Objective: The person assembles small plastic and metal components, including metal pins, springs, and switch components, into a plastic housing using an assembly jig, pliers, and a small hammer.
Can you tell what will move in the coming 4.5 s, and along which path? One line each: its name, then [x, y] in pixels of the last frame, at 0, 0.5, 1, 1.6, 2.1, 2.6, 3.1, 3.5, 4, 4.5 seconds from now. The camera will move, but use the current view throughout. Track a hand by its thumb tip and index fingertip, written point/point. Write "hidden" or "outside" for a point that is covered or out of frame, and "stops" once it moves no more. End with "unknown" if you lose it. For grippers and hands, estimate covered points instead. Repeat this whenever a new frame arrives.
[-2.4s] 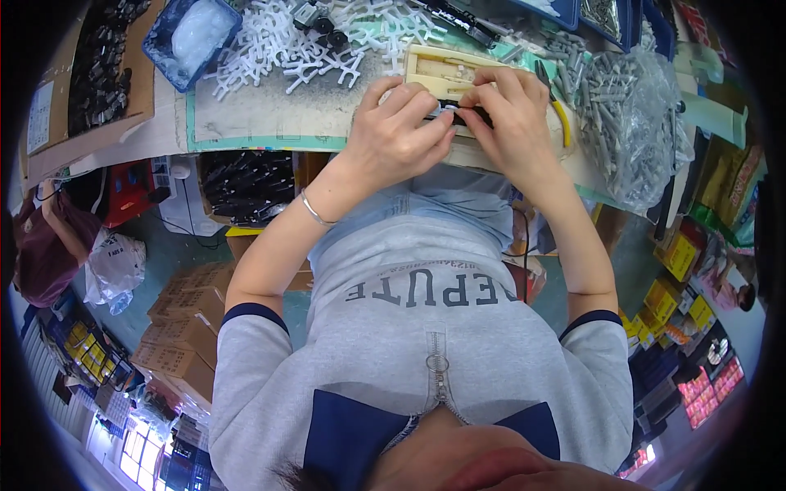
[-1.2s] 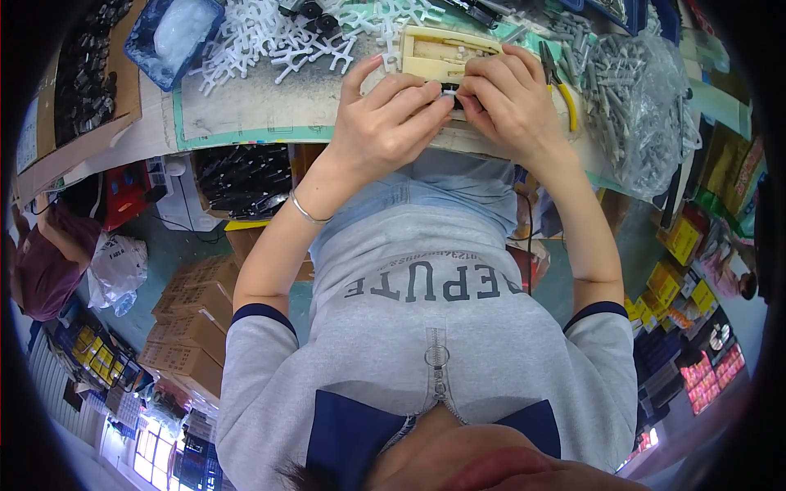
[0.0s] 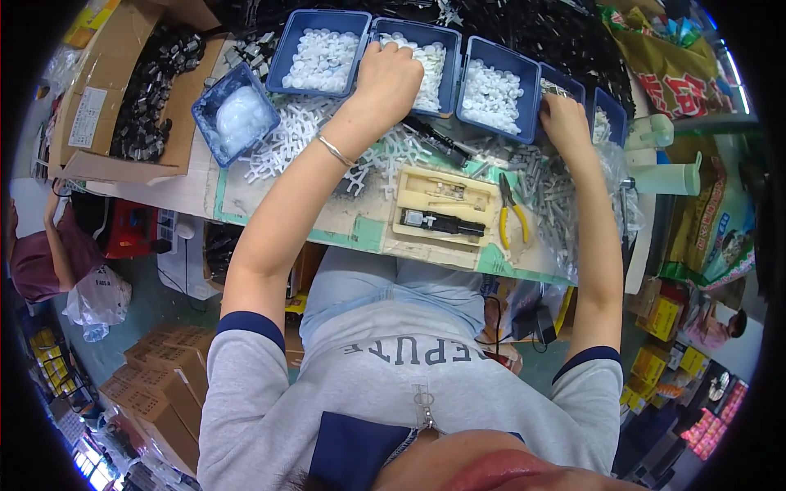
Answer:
white plastic gear: hidden hidden [456, 108] [455, 154] [451, 169] [450, 218] [442, 251] [437, 233] [433, 221] [431, 221]
thin metal pin: hidden [559, 104] [469, 112] [463, 156] [459, 167] [450, 206] [447, 245] [440, 230] [434, 222] hidden
left hand: [409, 84]/[403, 80] [404, 79]/[398, 76] [446, 113]/[444, 103] [448, 158]/[450, 143] [443, 171]/[446, 157] [442, 220]/[443, 211] [424, 265]/[433, 252] [429, 244]/[432, 235] [431, 253]/[436, 229] [423, 220]/[416, 206]
right hand: [544, 109]/[546, 106] [560, 108]/[558, 101] [471, 123]/[479, 120] [464, 167]/[478, 177] [461, 182]/[478, 188] [458, 214]/[465, 202] [450, 261]/[453, 248] [448, 229]/[449, 224] [452, 234]/[446, 222] [546, 110]/[550, 102]

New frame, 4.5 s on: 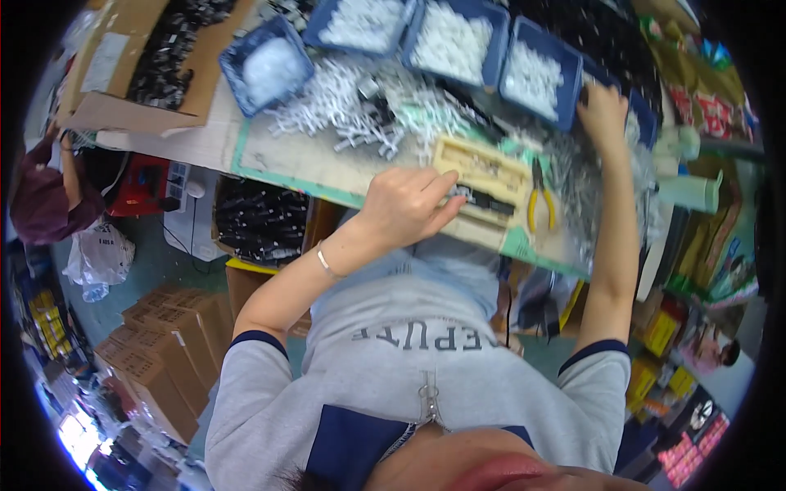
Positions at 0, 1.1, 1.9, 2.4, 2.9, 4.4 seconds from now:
white plastic gear: hidden hidden [440, 54] [461, 168] [476, 209] [475, 200]
thin metal pin: hidden hidden [512, 103] [470, 170] [475, 213] [476, 203]
left hand: [456, 192]/[451, 177] [378, 22]/[378, 19] [429, 46]/[435, 48] [448, 159]/[467, 164] [475, 194]/[478, 197] [449, 229]/[469, 208]
right hand: [581, 103]/[585, 96] [595, 99]/[595, 99] [526, 127]/[534, 128] [468, 183]/[482, 184] [482, 218]/[489, 209] [494, 207]/[493, 198]

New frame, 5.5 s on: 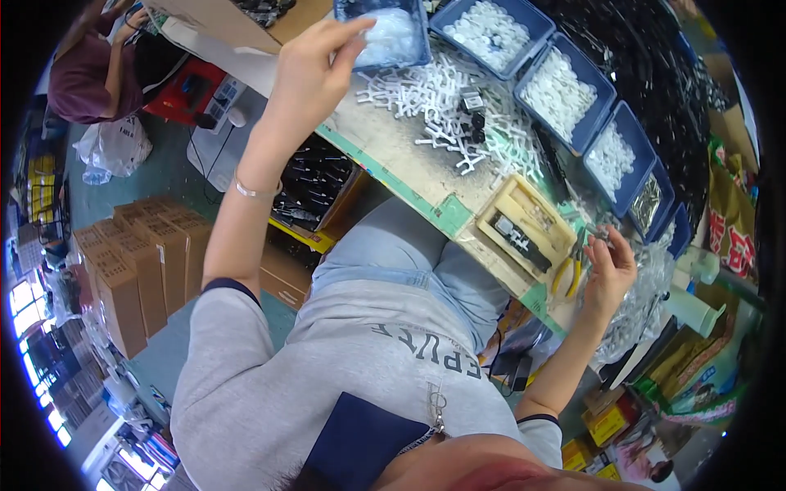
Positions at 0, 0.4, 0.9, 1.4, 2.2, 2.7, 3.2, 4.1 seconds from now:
gray and white plastic plunger: [598, 237] [583, 230] [573, 229] [540, 233] [547, 260] [535, 255] stops
left hand: [363, 44]/[367, 30] [395, 45]/[401, 38] [428, 64]/[436, 60] [513, 214]/[521, 204] [498, 248]/[516, 239] [500, 248]/[518, 241] [512, 188]/[534, 180] [502, 6]/outside
right hand: [597, 239]/[605, 227] [576, 235]/[585, 232] [564, 238]/[582, 219] [528, 254]/[551, 227] [539, 281]/[556, 270] [527, 274]/[538, 261] [570, 273]/[583, 261] [525, 184]/[541, 161]

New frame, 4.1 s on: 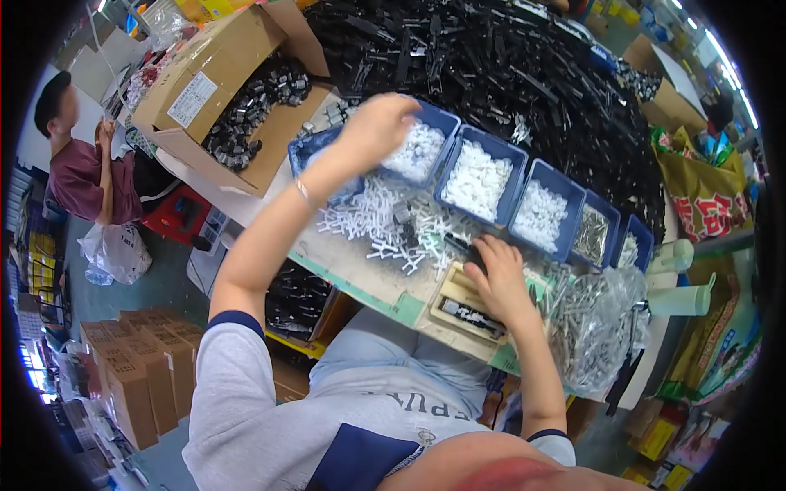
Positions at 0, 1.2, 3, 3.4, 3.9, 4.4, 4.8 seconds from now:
small hammer: [636, 344] [636, 344] [545, 352] [529, 352] [536, 353] [548, 345] [522, 334]
left hand: [412, 121]/[414, 108] [456, 333]/[472, 317] [462, 318]/[470, 309] [458, 317]/[474, 302] [461, 317]/[473, 303] [461, 318]/[476, 305] [451, 345]/[458, 342]
right hand: [467, 266]/[480, 241] [471, 339]/[481, 316] [529, 337]/[530, 337] [514, 343]/[522, 328] [520, 342]/[525, 327] [532, 335]/[534, 329] [509, 322]/[513, 309]

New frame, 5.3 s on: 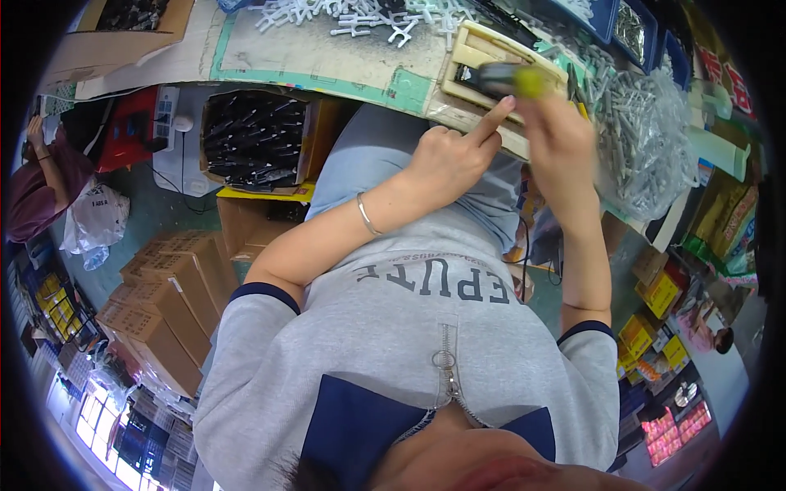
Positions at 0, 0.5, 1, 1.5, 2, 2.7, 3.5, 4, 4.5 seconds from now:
black plastic housing: [491, 87] [491, 87] [500, 96] [460, 68] [457, 61] [455, 139] hidden hidden hidden
black plastic housing cover: [491, 85] [491, 85] [514, 94] [484, 64] [479, 58] [474, 136] hidden hidden hidden
small hammer: [536, 108] [623, 85] [682, 168] [678, 181] stops
yellow-handled pliers: [578, 101] [578, 101] [578, 101] [566, 114] [567, 110] [529, 145] hidden hidden [580, 115]
black plastic housing: [501, 18] [501, 18] [501, 18] [501, 18] [501, 18] [501, 18] [487, 7] [506, 24] [494, 68]
left hand: [473, 147]/[477, 146] [478, 139]/[484, 137] [499, 105]/[512, 79] [492, 45]/[499, 40] [505, 65]/[502, 42] [470, 126]/[480, 122] [301, 235]/[299, 231] [351, 45]/[371, 17] outside
right hand: [510, 101]/[510, 77] [611, 84]/[610, 69] [677, 151]/[677, 150] [559, 137]/[565, 133] [566, 150]/[531, 135] [515, 178]/[532, 179] [500, 30]/[503, 19] [527, 52]/[523, 41] [483, 100]/[491, 89]

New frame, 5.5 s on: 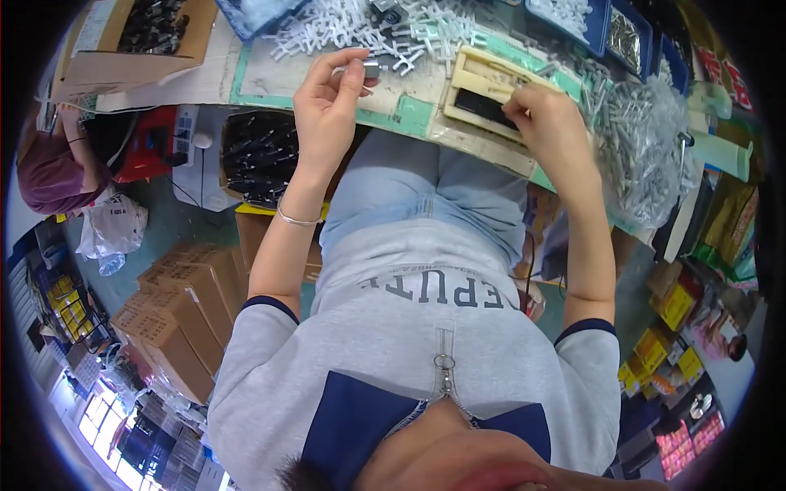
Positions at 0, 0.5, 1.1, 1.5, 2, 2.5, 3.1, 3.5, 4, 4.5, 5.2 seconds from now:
small silver motor: [367, 70] [475, 104] stops
white plastic gear: hidden hidden hidden hidden [549, 10] [531, 55] [511, 129] [495, 115] [485, 111] stops
thin metal pin: hidden hidden hidden hidden [595, 24] [543, 59] [512, 132] [497, 117] [486, 112] hidden hidden
left hand: [362, 63]/[369, 52] [472, 102]/[462, 89] [527, 10]/outside [557, 8]/[552, 4] [549, 6]/outside [516, 47]/[512, 40] [491, 149]/[497, 141] [477, 143]/[481, 134] [478, 127]/[481, 119] outside outside
right hand: [514, 111]/[514, 105] [522, 127]/[536, 130] [616, 41]/[622, 37] [606, 47]/[612, 46] [597, 33]/[599, 22] [547, 64]/[554, 56] [514, 133]/[505, 104] [503, 123]/[509, 115] [561, 79]/[573, 62] [614, 49]/[616, 47] [605, 23]/[608, 25]

